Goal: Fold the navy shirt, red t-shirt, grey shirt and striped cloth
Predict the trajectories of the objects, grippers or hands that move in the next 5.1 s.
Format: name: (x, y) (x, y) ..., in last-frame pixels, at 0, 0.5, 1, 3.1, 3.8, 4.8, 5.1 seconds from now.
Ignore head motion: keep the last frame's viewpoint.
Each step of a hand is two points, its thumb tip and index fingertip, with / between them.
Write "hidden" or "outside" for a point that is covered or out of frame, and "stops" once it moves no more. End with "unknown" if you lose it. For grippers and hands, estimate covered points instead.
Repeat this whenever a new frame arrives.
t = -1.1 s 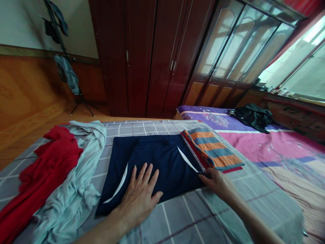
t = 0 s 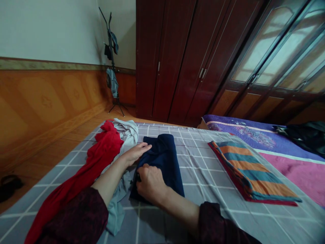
navy shirt: (161, 165) (161, 163) (161, 166) (167, 180) (172, 177) (170, 177) (168, 176)
left hand: (152, 145)/(151, 145) (150, 160)/(151, 144) (149, 160)/(152, 145) (139, 152)/(142, 146) (150, 151)/(153, 144) (176, 137)/(171, 139) (172, 138)/(168, 143)
right hand: (142, 179)/(141, 176) (148, 186)/(141, 179) (153, 199)/(141, 184) unknown

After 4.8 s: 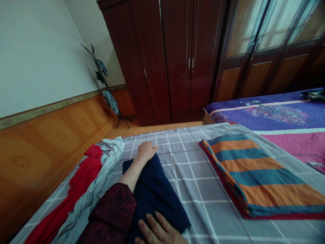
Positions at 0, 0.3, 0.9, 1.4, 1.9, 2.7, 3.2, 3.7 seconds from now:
left hand: (157, 146)/(153, 149) (155, 147)/(153, 153) (158, 147)/(157, 150) (165, 164)/(161, 153) (173, 180)/(166, 159) (170, 190)/(168, 167) (152, 226)/(156, 198) (150, 225)/(151, 198)

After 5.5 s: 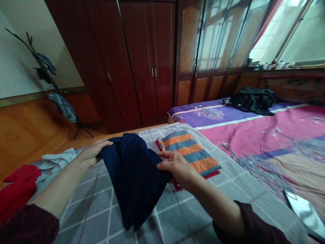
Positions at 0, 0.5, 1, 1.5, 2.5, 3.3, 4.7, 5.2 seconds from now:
navy shirt: (136, 173) (187, 154) (191, 152) (187, 152) (183, 150) (112, 130) stops
red t-shirt: (18, 190) (18, 190) (18, 190) (18, 190) (18, 190) (18, 190) (11, 217) (34, 228)
left hand: (115, 145)/(113, 142) (165, 128)/(165, 126) (192, 179)/(188, 157) (176, 173)/(185, 169) (197, 173)/(195, 171) (135, 184)/(139, 164) (107, 183)/(111, 181) (62, 190)/(64, 181)
right hand: (157, 167)/(151, 159) (209, 156)/(205, 155) (210, 160)/(206, 158) (213, 170)/(206, 158) (207, 160)/(210, 165) unknown

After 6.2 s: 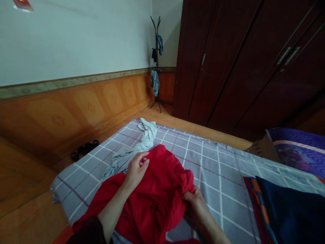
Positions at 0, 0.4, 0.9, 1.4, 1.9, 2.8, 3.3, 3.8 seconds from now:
red t-shirt: (150, 193) (152, 196) (154, 198) (153, 200) (158, 199) (145, 217) (182, 155) (211, 159)
left hand: (151, 163)/(152, 156) (141, 158)/(140, 155) (137, 156)/(139, 153) (151, 165)/(150, 169) (132, 150)/(133, 154) (129, 173)/(134, 168) (158, 83)/(152, 93) unknown
right hand: (180, 195)/(180, 192) (193, 184)/(194, 180) (200, 178)/(206, 170) (187, 183)/(185, 183) (212, 172)/(207, 170) (216, 207)/(211, 203) unknown

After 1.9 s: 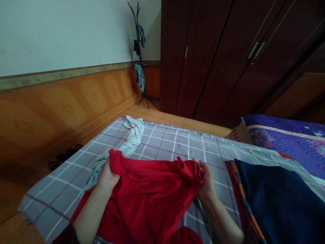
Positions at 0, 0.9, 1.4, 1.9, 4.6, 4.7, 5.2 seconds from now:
red t-shirt: (147, 197) (133, 216) (168, 149) (183, 138) (174, 167) (174, 166) (176, 165)
left hand: (117, 151)/(118, 154) (110, 177)/(117, 170) (136, 74)/(131, 86) unknown
right hand: (197, 161)/(193, 160) (201, 194)/(196, 192) unknown

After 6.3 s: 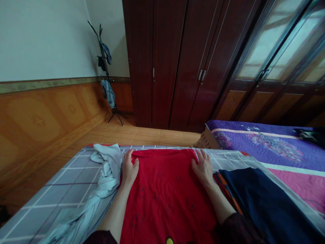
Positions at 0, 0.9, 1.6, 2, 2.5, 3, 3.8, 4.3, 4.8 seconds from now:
red t-shirt: (165, 197) (160, 199) (157, 198) (157, 196) (158, 192) (159, 197) (158, 199) (155, 198) (164, 196)
left hand: (136, 159)/(135, 149) (134, 156)/(133, 153) (130, 144)/(128, 144) (131, 141)/(126, 147) (131, 132)/(129, 138) (140, 151)/(138, 152) (138, 150)/(135, 150) (129, 148)/(129, 148) (137, 152)/(128, 147)
right hand: (192, 159)/(192, 150) (180, 163)/(179, 157) (181, 162)/(180, 157) (181, 162)/(180, 156) (181, 162)/(180, 157) (181, 162)/(180, 157) (181, 162)/(180, 157) (181, 162)/(180, 157) (190, 158)/(196, 151)

